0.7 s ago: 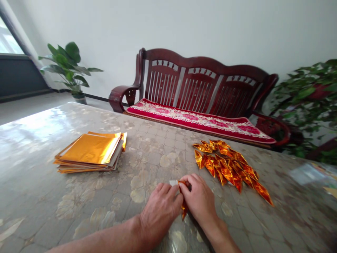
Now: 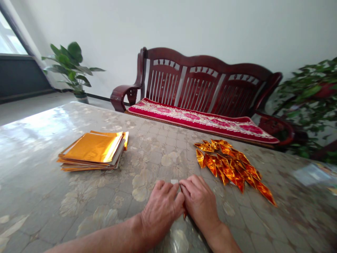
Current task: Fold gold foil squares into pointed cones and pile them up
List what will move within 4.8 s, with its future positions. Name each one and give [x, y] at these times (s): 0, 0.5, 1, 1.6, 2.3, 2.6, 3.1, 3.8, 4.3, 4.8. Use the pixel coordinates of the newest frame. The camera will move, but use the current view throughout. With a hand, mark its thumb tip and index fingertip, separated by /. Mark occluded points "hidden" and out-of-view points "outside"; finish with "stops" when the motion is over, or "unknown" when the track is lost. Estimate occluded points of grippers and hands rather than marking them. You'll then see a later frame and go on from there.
folded gold foil piece: [182, 195] [182, 196] [183, 196] [184, 197] [185, 200] [185, 202] stops
left hand: [182, 205]/[181, 201] [181, 204]/[180, 201] [182, 203]/[181, 201] [183, 204]/[182, 201] [183, 204]/[182, 201] [181, 205]/[182, 199] [181, 205]/[180, 194] [180, 206]/[181, 190] [182, 205]/[181, 192] [183, 206]/[184, 194]
right hand: [183, 184]/[180, 186] [183, 184]/[179, 188] [186, 185]/[181, 186] [186, 186]/[181, 188] [184, 188]/[181, 191] [185, 187]/[183, 191] [184, 187]/[182, 192] [188, 190]/[184, 192] [187, 189]/[185, 195] [202, 199]/[188, 194]

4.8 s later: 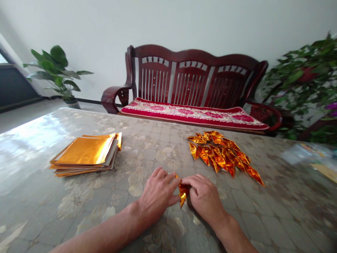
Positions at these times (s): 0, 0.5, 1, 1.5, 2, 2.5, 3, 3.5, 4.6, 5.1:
folded gold foil piece: [182, 192] [183, 191] [183, 190] [181, 187] [181, 187] [179, 183] [179, 182] [180, 182] [181, 179] [180, 177]
left hand: [179, 196]/[179, 185] [179, 196]/[179, 185] [179, 197]/[179, 183] [167, 186]/[178, 182] [167, 186]/[176, 186] [170, 192]/[175, 186] [175, 183]/[171, 188] [172, 180]/[174, 183] [172, 186]/[171, 187] [170, 184]/[170, 185]
right hand: [195, 187]/[182, 184] [190, 181]/[182, 185] [197, 183]/[189, 186] [185, 185]/[186, 187] [183, 199]/[184, 191] [189, 192]/[181, 187] [186, 189]/[181, 189] [190, 184]/[187, 189] [191, 179]/[190, 182] [188, 183]/[188, 183]

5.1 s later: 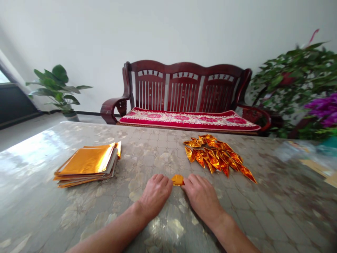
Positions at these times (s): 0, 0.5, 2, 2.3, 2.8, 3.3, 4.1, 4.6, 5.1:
folded gold foil piece: [177, 181] [177, 179] [177, 187] [175, 182] [178, 188] [177, 187] [176, 189] [178, 183] [179, 185]
left hand: [169, 187]/[169, 189] [172, 182]/[171, 182] [177, 181]/[176, 180] [173, 176]/[172, 178] [178, 183]/[178, 188] [179, 183]/[177, 188] [177, 182]/[177, 188] [175, 182]/[176, 187] [174, 184]/[176, 188]
right hand: [185, 185]/[185, 185] [185, 182]/[184, 185] [182, 183]/[181, 189] [182, 184]/[181, 186] [183, 180]/[183, 182] [186, 174]/[182, 184] [183, 177]/[180, 180] [181, 183]/[178, 183] [181, 184]/[179, 186]

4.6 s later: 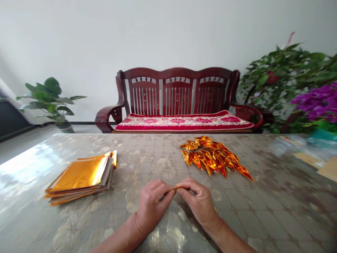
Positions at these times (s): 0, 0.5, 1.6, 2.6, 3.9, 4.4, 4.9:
folded gold foil piece: [176, 189] [176, 191] [173, 203] [174, 199] [175, 196] [175, 193] [173, 190]
left hand: [172, 188]/[174, 193] [172, 190]/[174, 195] [173, 188]/[172, 197] [175, 190]/[175, 187] [174, 192]/[176, 187] [173, 194]/[177, 189] [176, 196]/[174, 193]
right hand: [178, 188]/[176, 189] [178, 190]/[176, 192] [177, 189]/[174, 190] [178, 189]/[171, 182] [180, 195]/[174, 180] stops

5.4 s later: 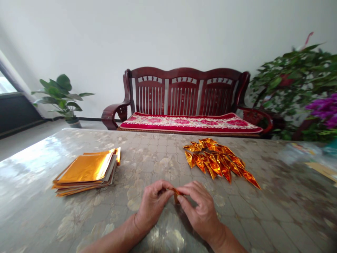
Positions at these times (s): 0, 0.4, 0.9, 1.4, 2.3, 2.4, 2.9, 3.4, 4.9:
folded gold foil piece: [176, 195] [178, 200] [177, 195] [177, 202] [176, 195] [175, 193] [175, 194] [176, 191] [178, 198]
left hand: [172, 190]/[173, 194] [175, 192]/[173, 193] [177, 195]/[176, 194] [173, 192]/[174, 196] [173, 192]/[175, 195] [173, 191]/[175, 193] [171, 190]/[173, 190] [172, 191]/[173, 191] [183, 200]/[178, 190]

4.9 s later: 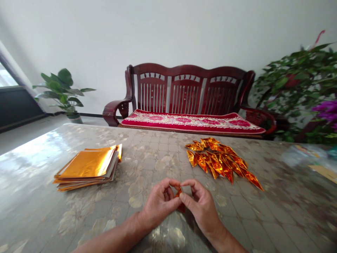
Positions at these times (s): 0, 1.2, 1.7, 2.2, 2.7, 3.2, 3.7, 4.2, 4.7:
folded gold foil piece: [180, 197] [179, 192] [181, 195] [183, 196] [181, 196] [180, 195] [179, 196] [177, 191] [179, 190]
left hand: [185, 199]/[180, 189] [182, 196]/[178, 190] [182, 194]/[177, 187] [183, 194]/[176, 186] [185, 197]/[176, 187] [181, 195]/[177, 189] [178, 187]/[176, 191] [176, 184]/[171, 186] [175, 181]/[168, 183]
right hand: [180, 192]/[182, 187] [182, 191]/[181, 188] [185, 187]/[182, 182] [186, 185]/[183, 180] [186, 186]/[183, 180] [183, 187]/[183, 179] [183, 189]/[181, 180] [179, 190]/[178, 187] [170, 191]/[174, 190]

